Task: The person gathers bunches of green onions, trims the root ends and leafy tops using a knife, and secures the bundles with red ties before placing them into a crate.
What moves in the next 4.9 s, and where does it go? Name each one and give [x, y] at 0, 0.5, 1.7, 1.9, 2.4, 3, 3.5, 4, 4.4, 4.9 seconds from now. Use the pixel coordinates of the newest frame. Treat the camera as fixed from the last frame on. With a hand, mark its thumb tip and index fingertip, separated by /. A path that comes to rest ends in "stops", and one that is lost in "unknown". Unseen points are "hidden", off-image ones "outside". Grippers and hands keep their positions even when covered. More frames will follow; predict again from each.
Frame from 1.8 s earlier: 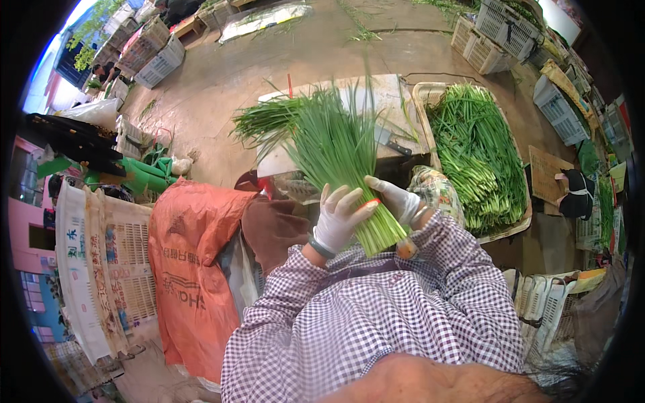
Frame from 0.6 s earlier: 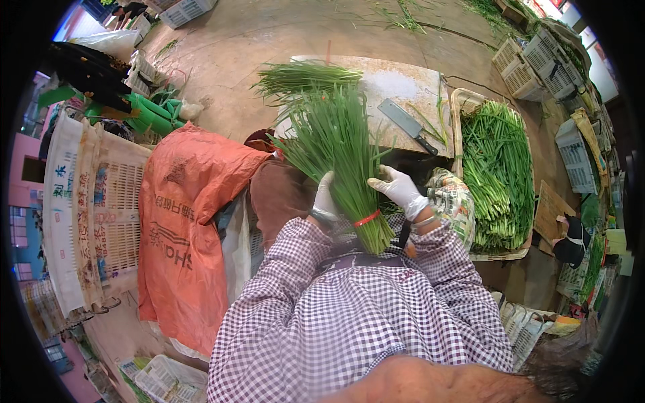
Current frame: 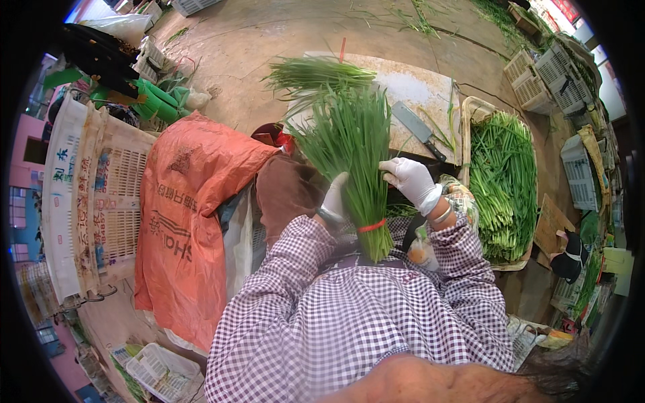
large green onion bundle with red tie: [358, 173] [367, 171] [363, 166] [361, 163] [357, 166] [361, 171] [360, 170] [362, 156] stops
left hand: [350, 172]/[369, 172] [360, 173]/[376, 175] [348, 170]/[359, 170] [349, 169]/[359, 168] [347, 166]/[352, 167] [351, 171]/[358, 174] [346, 173]/[356, 175] [357, 179]/[360, 174] [344, 167]/[360, 164] [345, 168]/[361, 164]
right hand: [386, 176]/[385, 168] [397, 179]/[408, 189] [379, 166]/[384, 154] [374, 167]/[380, 153] [393, 155]/[413, 134] [378, 164]/[381, 161] [405, 169]/[404, 166] [370, 173]/[382, 157] [378, 170]/[381, 158] [376, 169]/[380, 156]

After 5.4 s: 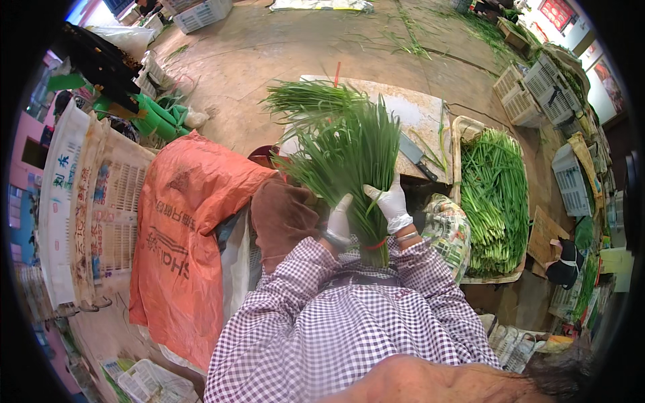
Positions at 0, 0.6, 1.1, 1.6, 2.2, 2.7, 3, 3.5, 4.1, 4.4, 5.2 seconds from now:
large green onion bundle with red tie: [360, 183] [361, 189] [367, 190] [368, 195] [354, 191] [374, 169] [384, 186] [372, 188] [369, 191] [391, 178] [392, 203]
left hand: [347, 194]/[359, 192] [344, 196]/[358, 194] [354, 199]/[366, 196] [353, 201]/[367, 199] [337, 189]/[359, 186] [369, 186]/[354, 164] [358, 204]/[356, 199] [355, 185]/[366, 183] [362, 183]/[373, 182] [356, 175]/[353, 158] [380, 226]/[380, 219]
right hand: [367, 186]/[386, 168] [372, 182]/[396, 165] [369, 160]/[366, 145] [369, 171]/[365, 159] [399, 216]/[413, 191] [378, 200]/[378, 186] [393, 200]/[381, 198] [381, 197]/[386, 184] [374, 202]/[384, 180] [405, 180]/[392, 180] [406, 195]/[394, 196]

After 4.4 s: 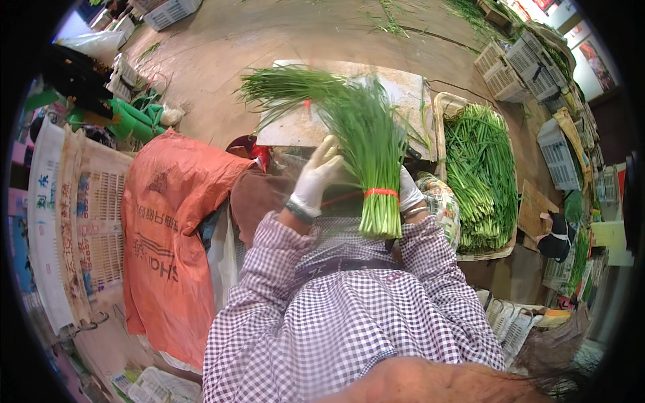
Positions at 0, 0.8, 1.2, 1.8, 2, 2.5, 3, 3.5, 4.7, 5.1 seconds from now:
large green onion bundle with red tie: [373, 159] [376, 185] [380, 192] [381, 192] [376, 192] [384, 193] [381, 195] [384, 188] [384, 188] [382, 175]
left hand: [336, 159]/[332, 141] [365, 211]/[365, 203] [365, 222]/[364, 216] [368, 231]/[364, 218] [365, 229]/[359, 219] [379, 237]/[387, 230] [372, 242]/[373, 239] [358, 261]/[358, 255] [354, 180]/[376, 178] [348, 165]/[361, 165]
right hand: [388, 160]/[374, 161] [391, 176]/[377, 177] [389, 182]/[375, 183] [392, 184]/[381, 186] [384, 182]/[374, 183] [392, 186]/[382, 187] [386, 191]/[375, 189] [395, 181]/[386, 182] [389, 218]/[399, 196] [380, 230]/[418, 195]

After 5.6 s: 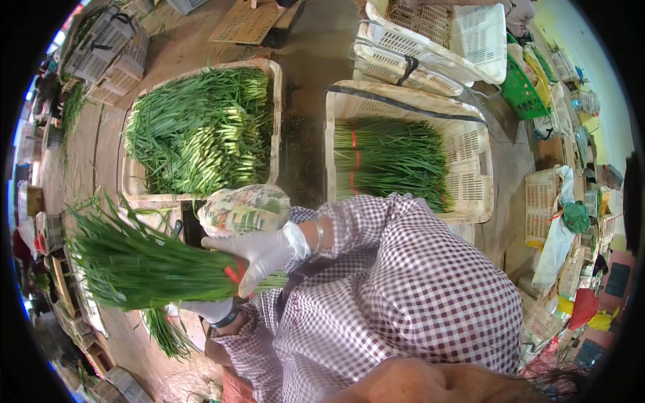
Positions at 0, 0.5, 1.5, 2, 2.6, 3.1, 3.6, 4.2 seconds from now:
large green onion bundle with red tie: [176, 270] [294, 202] [434, 120] [389, 133] [384, 135] [384, 140] [384, 139] [387, 135]
left hand: [188, 281]/[175, 257] [276, 215]/[268, 198] [208, 211]/[219, 201] [168, 280]/[172, 269] [169, 312]/[176, 301] [177, 299]/[183, 289] [180, 293]/[185, 282] [182, 308]/[188, 297]
right hand: [246, 297]/[204, 234] [295, 271]/[280, 264] [451, 121]/[423, 73] [383, 132]/[378, 112] [357, 134]/[358, 110] [350, 129]/[356, 116] [349, 132]/[350, 119] [351, 138]/[350, 138]

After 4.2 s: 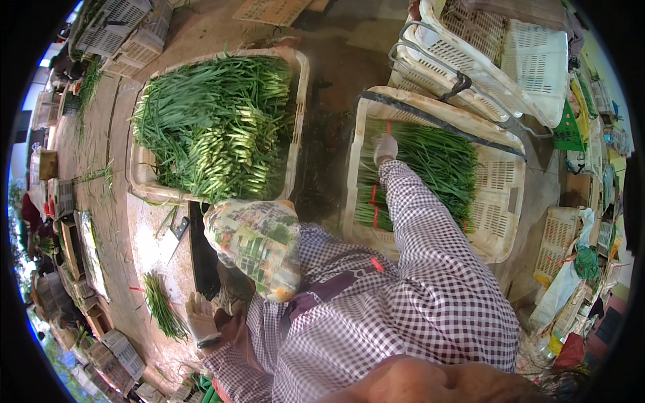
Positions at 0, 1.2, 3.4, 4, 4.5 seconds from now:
left hand: [184, 305]/[191, 293] [188, 300]/[195, 288] outside [225, 382]/[217, 374] [282, 288]/[280, 284]
right hand: [380, 143]/[379, 142] [364, 149]/[369, 140] [313, 119]/[321, 127] [283, 146]/[296, 151] [248, 299]/[247, 294]

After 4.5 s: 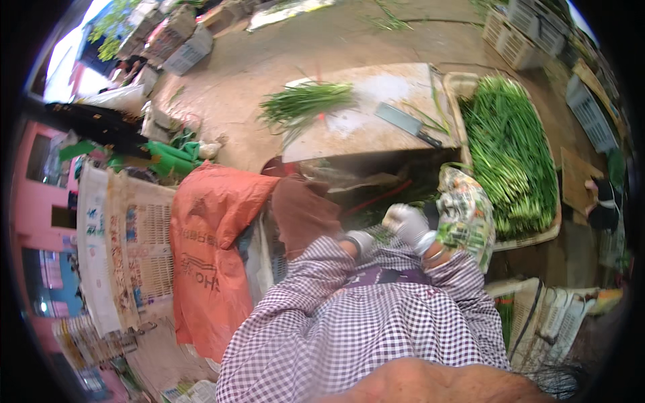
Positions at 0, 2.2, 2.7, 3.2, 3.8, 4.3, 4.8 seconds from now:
left hand: [375, 246]/[373, 241] [390, 237]/[391, 240] [395, 236]/[397, 238] [381, 253]/[379, 249] [376, 250]/[374, 248] [376, 256]/[372, 251] [372, 257]/[370, 254]

